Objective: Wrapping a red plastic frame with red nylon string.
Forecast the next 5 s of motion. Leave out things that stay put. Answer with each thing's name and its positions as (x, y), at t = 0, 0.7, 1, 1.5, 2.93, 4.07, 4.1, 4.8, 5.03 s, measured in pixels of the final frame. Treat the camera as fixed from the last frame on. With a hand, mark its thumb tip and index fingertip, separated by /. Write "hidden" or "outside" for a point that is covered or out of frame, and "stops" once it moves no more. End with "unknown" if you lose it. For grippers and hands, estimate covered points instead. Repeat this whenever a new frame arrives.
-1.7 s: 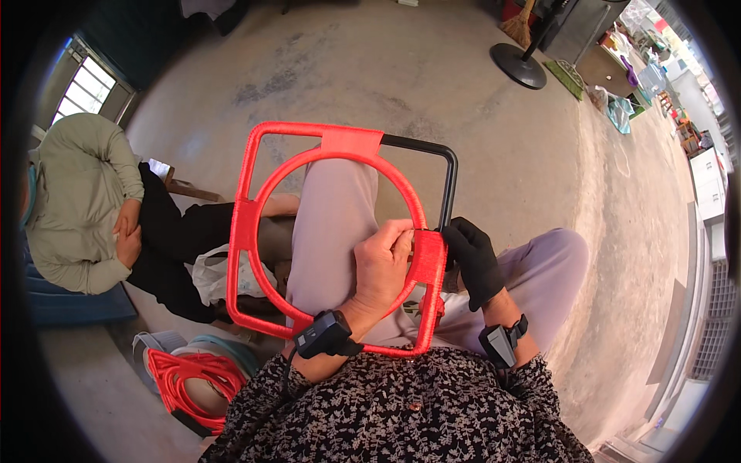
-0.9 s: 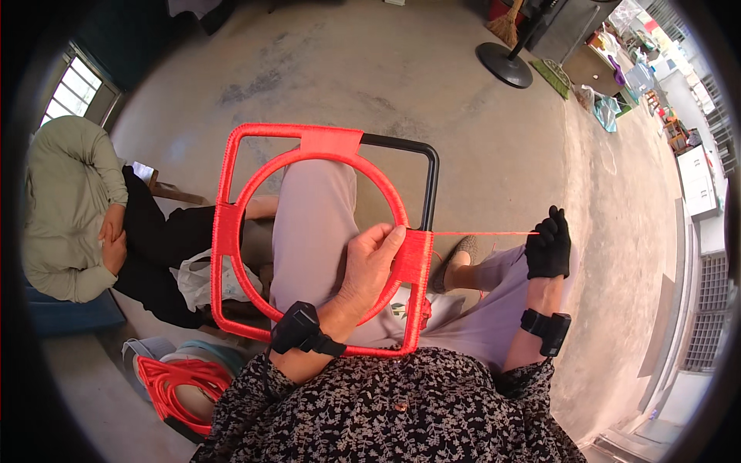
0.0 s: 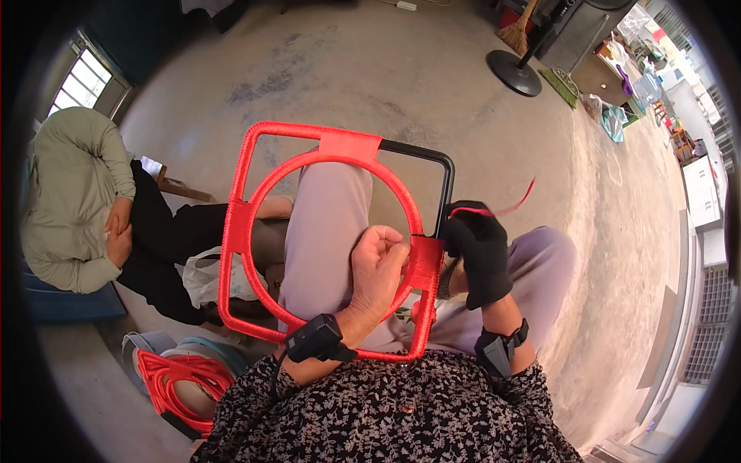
red nylon string: (480, 211) (432, 226) (431, 229) (433, 229) (434, 221) (451, 234) (451, 234) (446, 235) (415, 232)
left hand: (402, 242)/(401, 241) (405, 236)/(407, 232) (410, 241)/(415, 235) (409, 240)/(425, 228) (419, 237)/(428, 220) (416, 237)/(425, 235) (415, 237)/(424, 236) (406, 223)/(420, 227) (360, 195)/(385, 201)
right hand: (454, 222)/(448, 215) (452, 223)/(456, 209) (448, 230)/(449, 222) (443, 232)/(437, 232) (458, 236)/(454, 228) (476, 223)/(469, 225) (476, 221)/(469, 223) (459, 227)/(450, 226) (436, 264)/(425, 253)

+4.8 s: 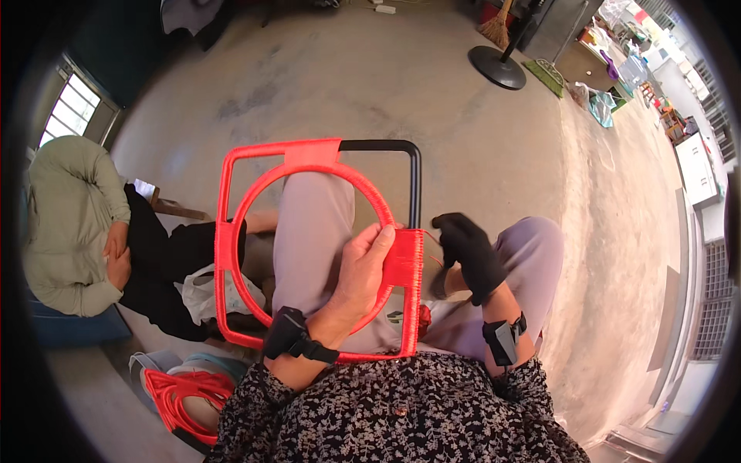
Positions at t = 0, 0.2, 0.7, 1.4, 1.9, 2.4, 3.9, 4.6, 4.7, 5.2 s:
red-wrapped square frame with inner ring: (318, 245) (327, 244) (296, 256) (339, 246) (336, 246) (335, 249) (331, 248) (333, 247) (329, 247) (342, 239)
red nylon string: (432, 236) (398, 236) (257, 244) (428, 255) (412, 259) (405, 257) (465, 224) (434, 242) (436, 242) (447, 234)
left hand: (389, 228)/(404, 230) (340, 203)/(367, 208) (292, 243)/(331, 237) (420, 251)/(424, 247) (413, 254)/(405, 244) (410, 258)/(404, 251) (398, 242)/(403, 240) (397, 237)/(407, 238) (395, 234)/(406, 237) (420, 229)/(426, 232)
right hand: (444, 227)/(436, 226) (421, 266)/(410, 256) (405, 297)/(390, 286) (446, 234)/(436, 241) (434, 239)/(430, 245) (435, 245)/(433, 251) (453, 236)/(447, 232) (422, 241)/(411, 241) (431, 234)/(422, 234) (483, 217)/(471, 213)

